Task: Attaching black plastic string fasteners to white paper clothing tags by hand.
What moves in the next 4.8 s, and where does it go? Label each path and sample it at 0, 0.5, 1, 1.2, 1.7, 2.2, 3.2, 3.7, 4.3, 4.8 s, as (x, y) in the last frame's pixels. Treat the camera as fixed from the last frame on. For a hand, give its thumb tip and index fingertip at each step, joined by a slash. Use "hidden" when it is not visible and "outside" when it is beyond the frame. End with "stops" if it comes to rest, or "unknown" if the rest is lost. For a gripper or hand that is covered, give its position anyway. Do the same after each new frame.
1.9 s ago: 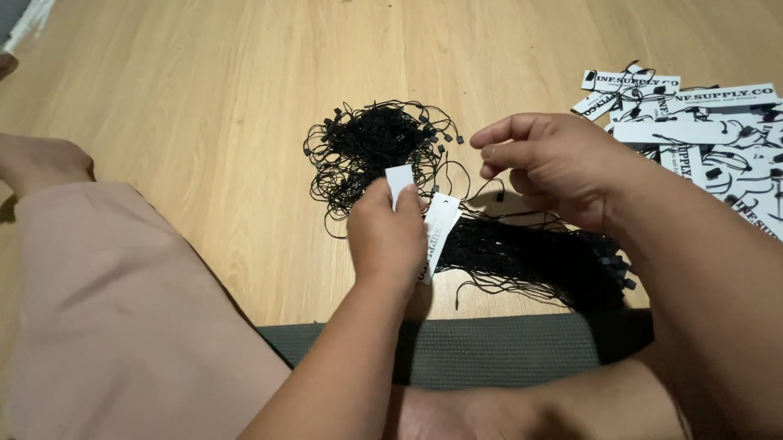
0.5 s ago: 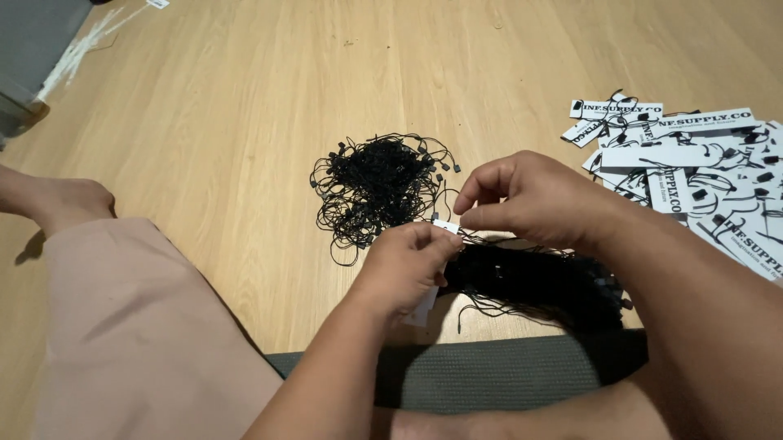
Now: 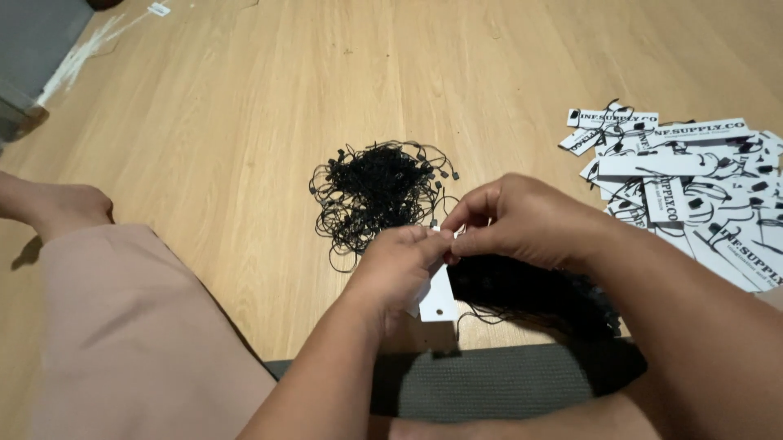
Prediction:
white paper clothing tag: (436, 281) (401, 219) (437, 237) (439, 215) (446, 244) (433, 239) (467, 199) (443, 213) (445, 220) (463, 215)
black string fastener: (445, 235) (439, 227) (451, 215) (464, 210) (443, 201) (440, 195) (499, 150) (439, 206) (461, 192) (479, 181)
left hand: (450, 235)/(452, 247) (396, 223)/(359, 186) (455, 226)/(458, 209) (430, 208)/(439, 205) (432, 206)/(431, 199) (416, 208)/(421, 190) (441, 222)/(433, 228) (424, 201)/(425, 209) (423, 204)/(428, 210) (443, 235)/(435, 219)
right hand: (456, 254)/(451, 242) (442, 238)/(450, 237) (464, 214)/(466, 221) (461, 183)/(465, 188) (451, 208)/(455, 215) (452, 196)/(452, 199) (511, 146)/(502, 148) (452, 202)/(458, 206) (442, 217)/(448, 220) (483, 183)/(484, 187)

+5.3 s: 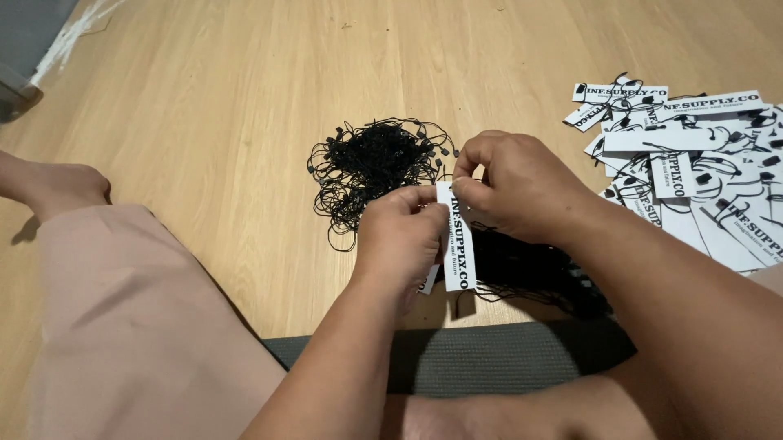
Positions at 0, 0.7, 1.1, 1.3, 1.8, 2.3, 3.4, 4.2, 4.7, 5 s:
white paper clothing tag: (456, 237) (447, 244) (497, 249) (481, 240) (415, 271) (420, 249) (420, 236) (433, 252) stops
black string fastener: (451, 185) (435, 189) (437, 195) (440, 182) (435, 183) (428, 201) (429, 191) hidden hidden hidden
left hand: (444, 210)/(448, 199) (426, 203)/(434, 205) (432, 192)/(432, 197) (446, 180)/(434, 179) (406, 233)/(410, 218) (417, 204)/(410, 194) (411, 186)/(415, 191) (435, 199)/(453, 213) (436, 206)/(446, 214) (432, 209)/(447, 217)
right hand: (463, 188)/(468, 191) (448, 202)/(443, 201) (445, 210)/(442, 208) (441, 195)/(441, 200) (470, 141)/(472, 151) (436, 209)/(435, 214) (438, 207)/(435, 202) (438, 229)/(437, 231) (442, 231)/(441, 235) (440, 233)/(441, 236)

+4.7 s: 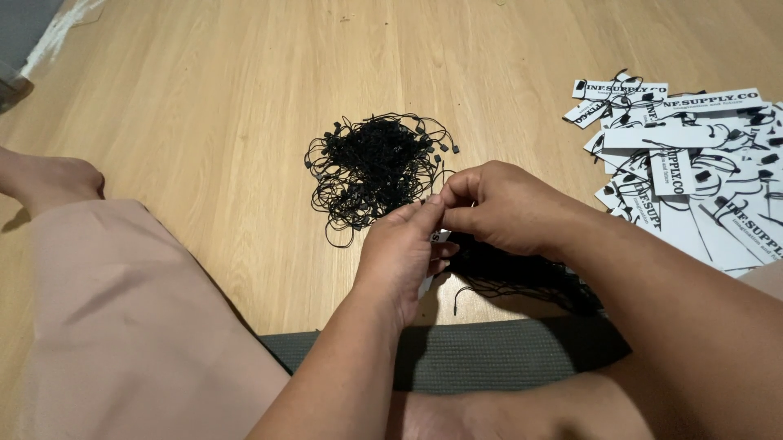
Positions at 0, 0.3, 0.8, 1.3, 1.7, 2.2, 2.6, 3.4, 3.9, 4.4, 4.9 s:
white paper clothing tag: (433, 242) (434, 242) (427, 237) (427, 229) (436, 241) (441, 238) (450, 245) (432, 243) (451, 265) (472, 277) (600, 171)
white paper clothing tag: (434, 252) (434, 252) (434, 252) (434, 252) (434, 252) (434, 252) (434, 252) (434, 252) (434, 252) (434, 252) (410, 244)
black string fastener: hidden hidden (427, 188) (427, 209) (433, 198) (427, 196) (432, 203) (432, 207) (447, 223) (463, 235) (602, 130)
left hand: (437, 201)/(446, 209) (433, 203)/(447, 212) (400, 190)/(419, 201) (406, 175)/(439, 199) (434, 200)/(443, 214) (415, 192)/(433, 201) (425, 180)/(456, 206) (409, 198)/(434, 213) (463, 224)/(466, 239) (488, 244)/(485, 242) (439, 250)/(434, 238)
right hand: (443, 226)/(441, 230) (440, 228)/(441, 231) (451, 212)/(454, 215) (430, 219)/(422, 216) (443, 223)/(448, 226) (444, 201)/(444, 202) (431, 205)/(434, 203) (440, 223)/(447, 221) (469, 247)/(478, 254) (490, 250)/(501, 255) (643, 137)/(637, 141)

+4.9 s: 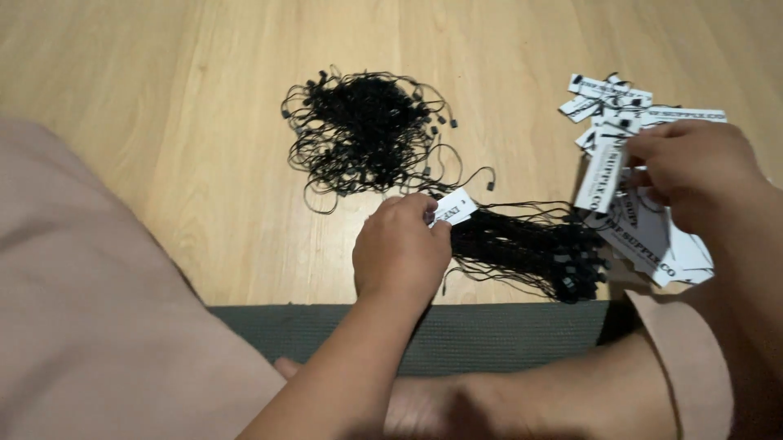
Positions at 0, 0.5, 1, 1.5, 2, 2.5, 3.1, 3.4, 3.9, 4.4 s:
white paper clothing tag: (603, 171) (634, 159) stops
white paper clothing tag: (449, 211) (446, 209) (418, 189) (433, 209) (418, 184) (362, 174) (401, 188) (405, 195) (453, 218) (447, 231)
white paper clothing tag: hidden (454, 218) (407, 189) (414, 204) (399, 187) (346, 182) hidden hidden hidden hidden
black string fastener: (618, 131) (633, 131) (650, 131) stops
black string fastener: hidden hidden (471, 197) (467, 191) (444, 200) (468, 184) (430, 186) (425, 188) (455, 181) (432, 194)
left hand: (435, 227)/(430, 214) (432, 245)/(422, 220) (428, 218)/(432, 214) (444, 210)/(444, 199) (424, 189)/(428, 177) (384, 177)/(364, 167) (417, 189)/(408, 183) (391, 184)/(400, 194) (441, 230)/(440, 179) (433, 228)/(433, 196)
right hand: (640, 147)/(632, 150) (635, 135)/(641, 127) (490, 201)/(497, 197) (489, 204)/(492, 192) (451, 235)/(458, 237) (508, 193)/(501, 192) (441, 218)/(434, 200) (439, 203)/(434, 196) (463, 184)/(458, 183) (445, 201)/(440, 200)

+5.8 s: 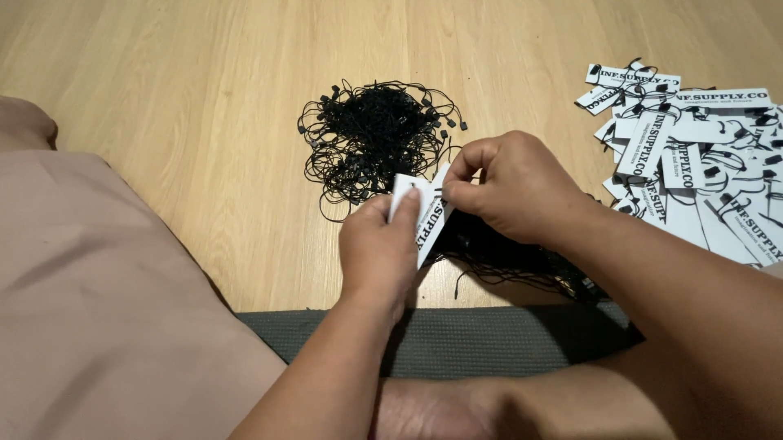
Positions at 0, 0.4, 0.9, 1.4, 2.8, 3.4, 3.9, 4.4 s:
white paper clothing tag: (429, 218) (435, 202) (444, 215) (441, 206) (448, 230) (402, 237) (412, 231) (418, 238)
white paper clothing tag: (405, 208) (341, 220) stops
black string fastener: (447, 183) (441, 179) (439, 176) (445, 167) (427, 184) (406, 180) (421, 182) (433, 178)
left hand: (412, 198)/(418, 210) (429, 193)/(425, 185) (435, 219)/(441, 199) (427, 212)/(435, 188) (414, 188)/(417, 187) (394, 206)/(397, 200) (406, 183)/(406, 196) (414, 177)/(415, 192)
right hand: (452, 194)/(452, 196) (449, 196)/(445, 198) (455, 181)/(462, 190) (463, 173)/(470, 180) (437, 197)/(429, 196) (424, 168)/(430, 180) (426, 203)/(426, 205) (441, 196)/(441, 205)

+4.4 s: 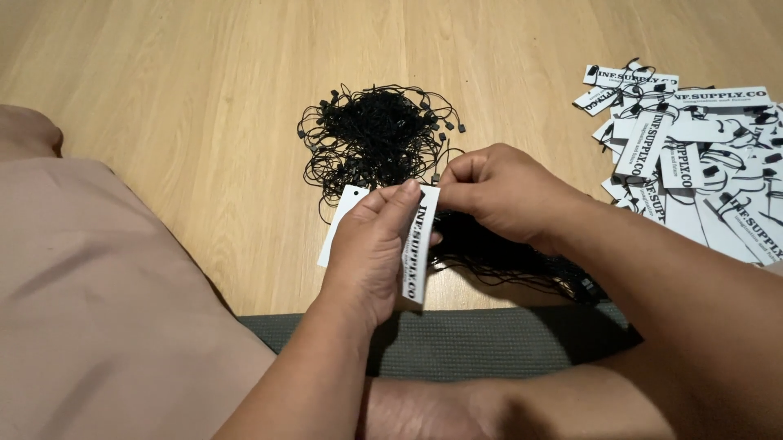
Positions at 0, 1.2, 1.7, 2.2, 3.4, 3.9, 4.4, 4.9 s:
white paper clothing tag: (418, 243) (433, 248) (449, 228) (415, 234) (415, 227) (420, 223) (432, 226) (414, 230)
black string fastener: (432, 183) (434, 189) (428, 181) (427, 187) (419, 184) (421, 184) (440, 181) (417, 194)
left hand: (413, 183)/(414, 198) (437, 195)/(435, 194) (420, 191)/(427, 175) (402, 194)/(407, 191) (413, 197)/(405, 179) (424, 198)/(414, 195) (440, 197)/(427, 183) (420, 205)/(413, 200)

